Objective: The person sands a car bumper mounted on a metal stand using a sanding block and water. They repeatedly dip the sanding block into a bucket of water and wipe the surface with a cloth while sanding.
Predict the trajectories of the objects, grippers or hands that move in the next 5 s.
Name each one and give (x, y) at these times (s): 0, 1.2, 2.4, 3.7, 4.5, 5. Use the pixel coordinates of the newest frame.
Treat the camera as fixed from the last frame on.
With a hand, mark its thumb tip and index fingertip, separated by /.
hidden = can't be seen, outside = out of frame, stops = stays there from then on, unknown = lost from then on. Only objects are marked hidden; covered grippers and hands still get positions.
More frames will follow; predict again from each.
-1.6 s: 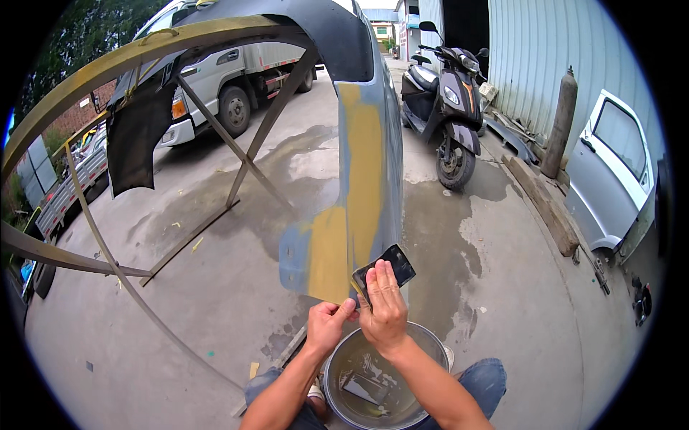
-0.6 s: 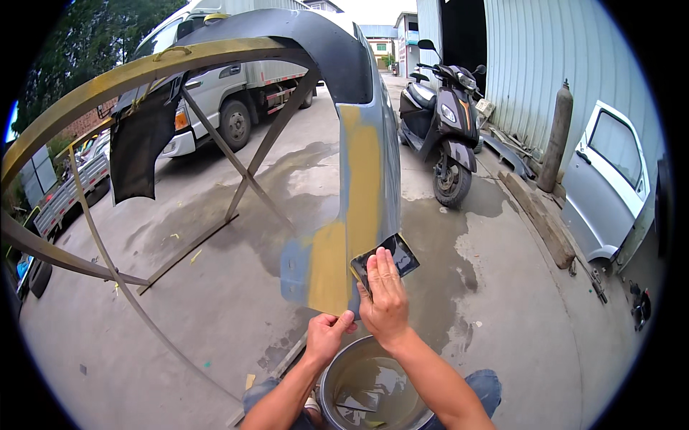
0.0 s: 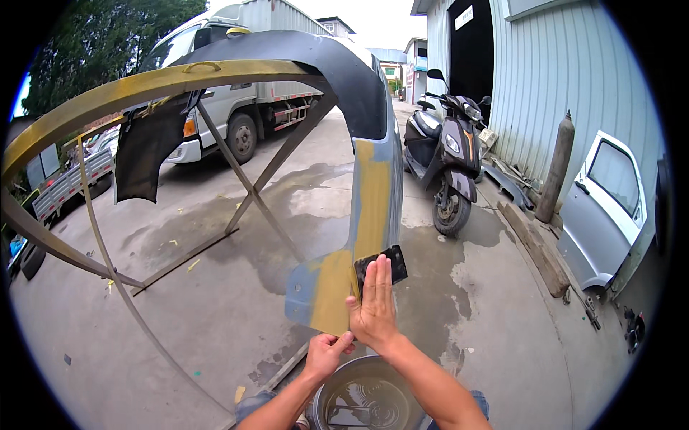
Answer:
black sanding block with yellow-edged sandpaper: (381, 269) (368, 182) (358, 302) (381, 166) (361, 290) (357, 242)
right hand: (347, 289)/(373, 253) (349, 212)/(371, 164) (340, 330)/(350, 283) (351, 195)/(382, 152) (334, 315)/(356, 266) (327, 264)/(361, 218)

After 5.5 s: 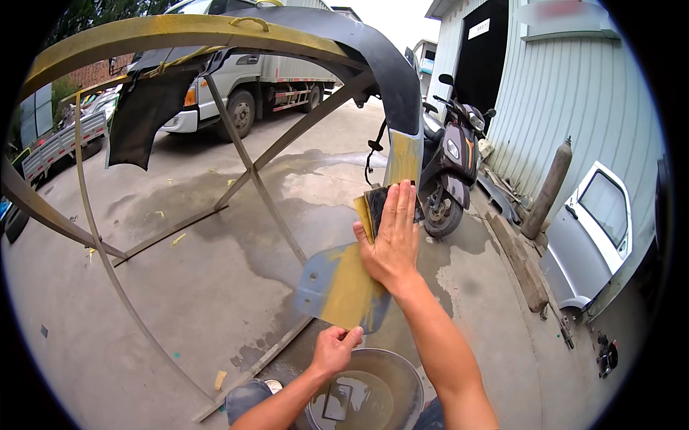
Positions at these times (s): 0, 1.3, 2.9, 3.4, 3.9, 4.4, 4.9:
black sanding block with yellow-edged sandpaper: (385, 210) (387, 290) hidden (407, 234) (409, 222) (401, 238) (386, 281)
left hand: (361, 328)/(359, 337) (336, 318)/(355, 333) (340, 320)/(357, 335) (336, 317)/(353, 333) (343, 318)/(356, 335) stops
right hand: (354, 229)/(398, 189) (346, 307)/(391, 269) (342, 419)/(348, 419) (394, 218)/(402, 230) (392, 203)/(406, 212) (386, 220)/(395, 225) (370, 270)/(385, 267)

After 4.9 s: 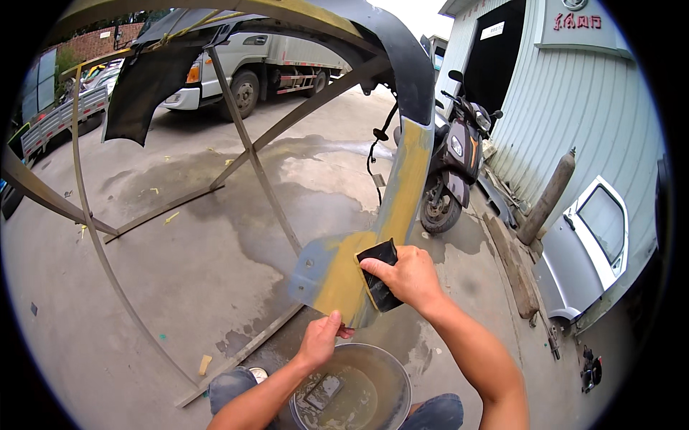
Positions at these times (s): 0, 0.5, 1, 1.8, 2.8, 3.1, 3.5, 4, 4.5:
black sanding block with yellow-edged sandpaper: (381, 275) (399, 235) (407, 231) (394, 263) (376, 288) (382, 286) (381, 293) (385, 286) (365, 321)
right hand: (365, 263)/(380, 261) (385, 208)/(393, 217) (393, 206)/(397, 213) (380, 247)/(410, 244) (361, 272)/(374, 267) (369, 269)/(379, 267) (368, 274)/(376, 272) (374, 263)/(378, 263) (353, 306)/(365, 306)

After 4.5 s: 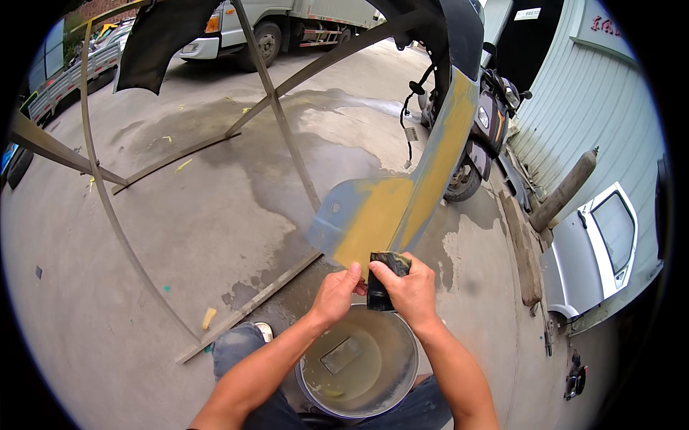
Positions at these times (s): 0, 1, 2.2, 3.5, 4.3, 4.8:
black sanding block with yellow-edged sandpaper: (386, 281) (420, 223) (404, 223) (362, 347) (327, 363) (303, 345)
left hand: (355, 262)/(370, 279) (361, 263)/(372, 282) (328, 244)/(336, 251) (361, 343)/(359, 340) (335, 361)/(322, 358) (305, 331)/(302, 336)
right hand: (376, 263)/(387, 265) (409, 191)/(419, 191) (382, 234)/(374, 206) (370, 330)/(364, 334) (378, 290)/(367, 292) (393, 246)/(354, 258)

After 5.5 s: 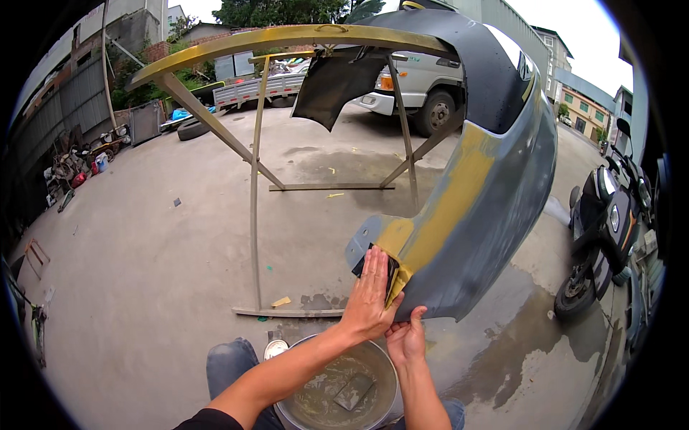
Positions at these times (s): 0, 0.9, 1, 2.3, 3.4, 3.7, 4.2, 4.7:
black sanding block with yellow-edged sandpaper: (382, 273) (384, 229) (394, 235) (394, 235) (377, 202) (373, 219) (377, 234) (411, 226)
left hand: (400, 293)/(381, 253) (400, 253)/(384, 214) (410, 259)/(396, 217) (401, 259)/(405, 222) (382, 211)/(382, 209) (386, 232)/(393, 210) (395, 263)/(387, 226) (430, 258)/(415, 217)

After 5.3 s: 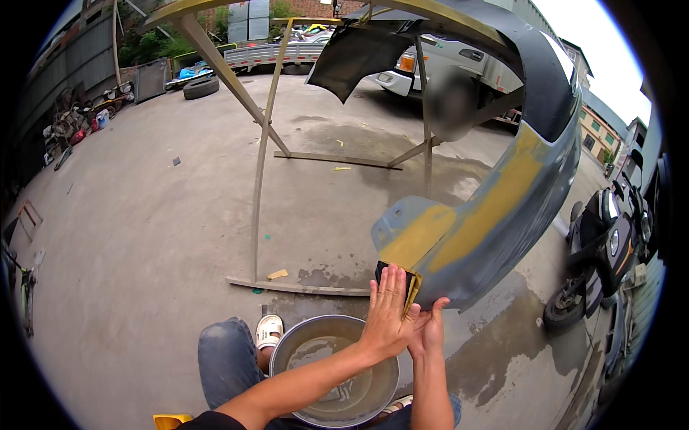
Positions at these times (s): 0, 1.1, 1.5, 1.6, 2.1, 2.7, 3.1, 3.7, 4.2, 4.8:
black sanding block with yellow-edged sandpaper: (397, 286) (391, 276) (407, 266) (402, 270) (419, 268) (452, 264) (441, 265) (345, 372) (367, 360) (398, 341)
left hand: (415, 296)/(396, 262) (413, 291)/(398, 252) (424, 288)/(414, 244) (422, 296)/(415, 250) (429, 298)/(433, 249) (449, 294)/(469, 250) (431, 299)/(455, 259) (331, 395)/(351, 376) (326, 381)/(338, 353) (378, 302)/(375, 296)
right hand: (450, 296)/(422, 283) (448, 298)/(422, 288) (450, 298)/(425, 288) (446, 299)/(420, 289) (439, 298)/(412, 292) (439, 299)/(409, 293) (439, 299)/(411, 293) (341, 357)/(337, 362) (335, 375)/(340, 372) (401, 345)/(413, 339)

